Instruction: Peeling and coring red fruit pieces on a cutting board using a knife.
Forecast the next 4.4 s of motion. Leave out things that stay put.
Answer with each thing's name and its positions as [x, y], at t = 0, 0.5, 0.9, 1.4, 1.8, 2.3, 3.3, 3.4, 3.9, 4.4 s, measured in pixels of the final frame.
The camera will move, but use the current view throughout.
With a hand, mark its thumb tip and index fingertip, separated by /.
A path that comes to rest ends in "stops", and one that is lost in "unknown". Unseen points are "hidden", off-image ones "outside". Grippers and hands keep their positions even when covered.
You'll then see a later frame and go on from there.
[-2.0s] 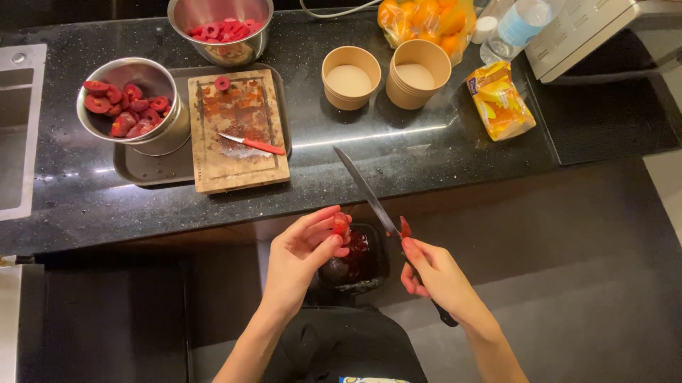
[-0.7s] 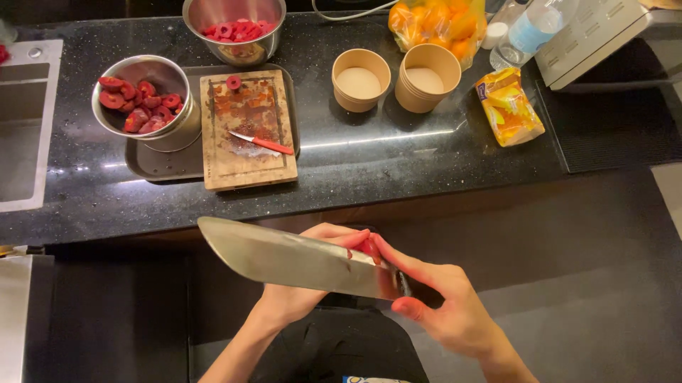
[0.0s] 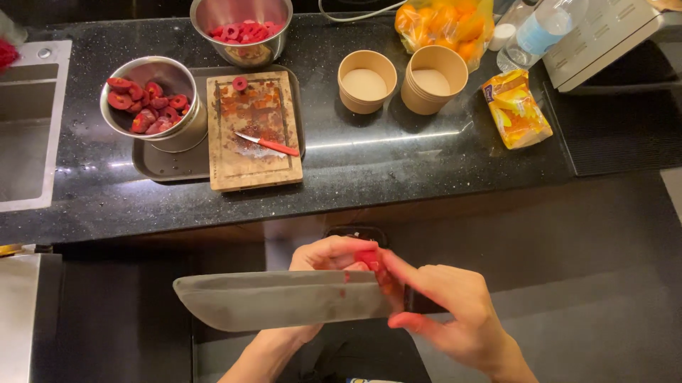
large black-handled knife: [318, 298] [319, 293] [326, 272] [316, 274] [325, 271] [320, 272] [328, 262] stops
red plum half: [368, 260] [369, 262] [372, 248] [373, 243] [373, 247] [378, 247] [383, 248] stops
left hand: [359, 269]/[373, 247] [344, 273]/[366, 252] [364, 261]/[382, 239] [358, 264]/[366, 224] [371, 285]/[369, 231] [353, 254]/[367, 218] [375, 290]/[369, 234] [371, 290]/[371, 238] [367, 266]/[378, 234] [381, 281]/[377, 237]
right hand: [388, 327]/[393, 254] [398, 331]/[390, 258] [399, 319]/[398, 251] [386, 309]/[393, 246] [394, 316]/[396, 242] [396, 308]/[397, 251] [394, 308]/[399, 242] [397, 307]/[401, 243] [394, 309]/[399, 244] [392, 305]/[402, 247]

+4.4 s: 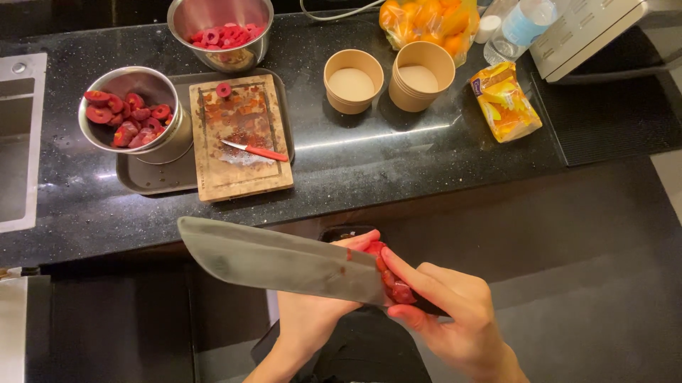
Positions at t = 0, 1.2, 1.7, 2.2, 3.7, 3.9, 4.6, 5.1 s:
large black-handled knife: [317, 268] [324, 264] [336, 236] [396, 204] [335, 166] [326, 155] [228, 125] [320, 237]
red plum half: [374, 250] [369, 243] [381, 245] [383, 261] [226, 53] hidden hidden hidden
red plum half: [224, 90] [224, 90] [224, 90] [224, 90] [224, 90] [224, 90] [258, 120] [359, 224]
left hand: [374, 287]/[367, 242] [368, 268]/[365, 232] [374, 280]/[369, 242] [377, 272]/[380, 241] [235, 60]/[228, 50] [236, 68]/[231, 66] [268, 154]/[274, 122] [360, 259]/[350, 217]
right hand: [385, 310]/[392, 252] [383, 310]/[394, 242] [392, 303]/[400, 241] [424, 272]/[428, 224] [326, 202]/[349, 176] [314, 183]/[338, 159] [269, 173]/[280, 126] [381, 283]/[381, 231]

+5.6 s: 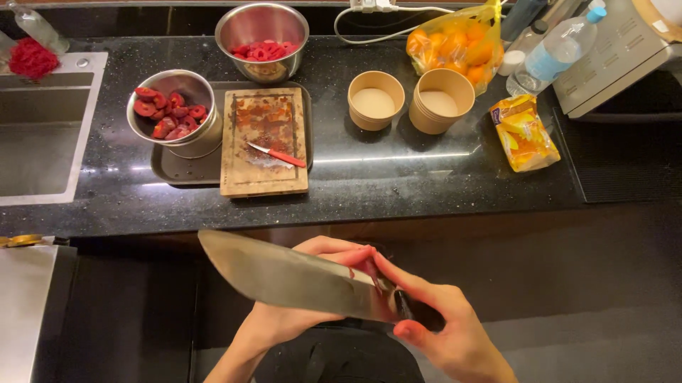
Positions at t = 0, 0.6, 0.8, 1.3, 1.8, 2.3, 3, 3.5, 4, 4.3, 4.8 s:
large black-handled knife: [328, 287] [309, 284] [311, 284] [321, 280] [307, 292] [315, 295] [308, 288] [318, 287] [308, 290] [303, 306] [297, 301]
red plum half: [367, 261] [353, 262] [353, 263] [350, 269] [351, 265] [354, 272] [355, 263] [354, 270] [356, 266] [357, 275] [359, 269]
left hand: [352, 307]/[361, 249] [356, 300]/[355, 250] [353, 301]/[353, 247] [340, 310]/[352, 255] [349, 302]/[356, 249] [338, 331]/[362, 263] [347, 319]/[356, 252] [340, 321]/[356, 262] [352, 318]/[363, 251] [345, 306]/[364, 263] [346, 275]/[367, 252]
right hand: [396, 331]/[381, 257] [373, 328]/[381, 263] [376, 331]/[381, 265] [389, 329]/[383, 273] [372, 336]/[379, 264] [386, 337]/[382, 278] [383, 330]/[381, 269] [393, 332]/[387, 279] [381, 333]/[385, 271] [382, 354]/[384, 274] [380, 334]/[376, 279]

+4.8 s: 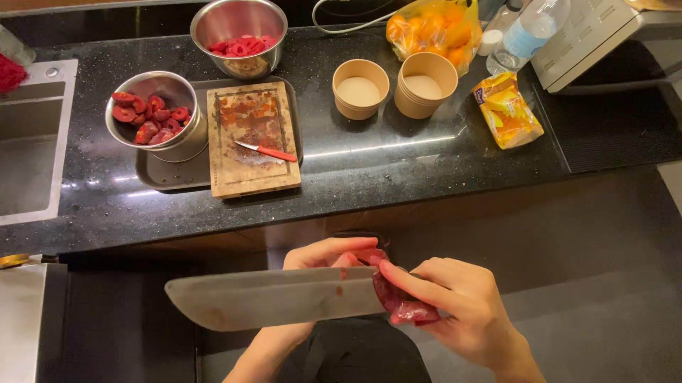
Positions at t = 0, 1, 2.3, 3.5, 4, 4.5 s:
large black-handled knife: [309, 296] [325, 259] [330, 256] [335, 252] [354, 231] [382, 250]
red plum half: [369, 257] [368, 245] [371, 241] [375, 242] [380, 270] [316, 247]
left hand: [355, 265]/[372, 240] [365, 278]/[366, 228] [368, 274]/[369, 231] [368, 277]/[368, 230] [380, 286]/[385, 253] [300, 250]/[309, 224]
right hand: [395, 319]/[387, 265] [384, 303]/[386, 242] [390, 301]/[388, 246] [393, 299]/[396, 242] [405, 293]/[399, 243] [398, 269]/[420, 229]

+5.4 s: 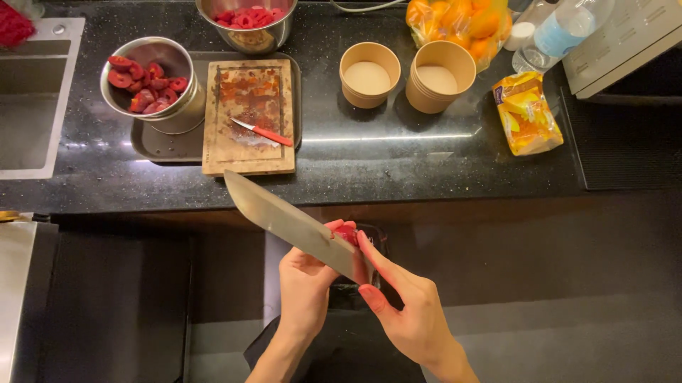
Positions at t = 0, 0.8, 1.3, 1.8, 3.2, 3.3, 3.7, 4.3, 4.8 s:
large black-handled knife: [322, 244] [408, 225] [421, 231] [325, 137] [266, 80] stops
small red-handled paring knife: [262, 132] [262, 132] [262, 132] [262, 132] [264, 134] [275, 132] [282, 133] [257, 111] [294, 106]
red plum half: [345, 235] [313, 235] [222, 190] [209, 24] hidden hidden hidden hidden hidden
red plum half: hidden hidden hidden hidden [182, 105] [162, 86] [259, 127] [248, 117] [256, 118]
left hand: [346, 255]/[340, 225] [301, 237]/[315, 220] [218, 186]/[221, 175] [222, 26]/[212, 19] [190, 122]/[185, 100] [181, 103]/[170, 83] [269, 136]/[257, 127] [257, 130]/[253, 112] [236, 117]/[236, 114]
right hand: [360, 288]/[367, 236] [421, 257]/[412, 232] [406, 226]/[410, 216] [322, 176]/[332, 171] [284, 151]/[287, 142] [288, 151]/[294, 141] [293, 143]/[297, 144] [273, 128]/[276, 120] [310, 124]/[314, 119]

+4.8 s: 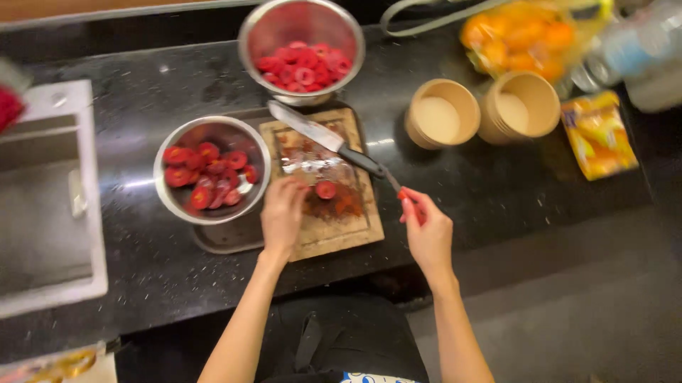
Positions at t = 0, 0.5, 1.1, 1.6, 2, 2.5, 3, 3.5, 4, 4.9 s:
small red-handled paring knife: [401, 194] [524, 245] [362, 198] [350, 194] [344, 193] [337, 193] [336, 194] [336, 198] [339, 201] [345, 202]
red plum half: [325, 190] [325, 190] [326, 191] [327, 192] [329, 190] [329, 189] [330, 190] [329, 192] [329, 192] [339, 196]
left hand: [307, 193]/[306, 187] [420, 273]/[427, 267] [332, 195]/[320, 178] [334, 198]/[324, 179] [335, 199]/[326, 181] [335, 198]/[324, 179] [336, 200]/[324, 182] [336, 201]/[322, 184] [338, 201]/[319, 189] [343, 206]/[334, 188]
right hand: [405, 201]/[404, 191] [519, 253]/[514, 243] [363, 201]/[360, 189] [358, 205]/[353, 192] [362, 206]/[349, 189] [353, 202]/[343, 190] [352, 204]/[345, 190] [351, 203]/[346, 197] [356, 205]/[353, 201] [360, 202]/[359, 201]

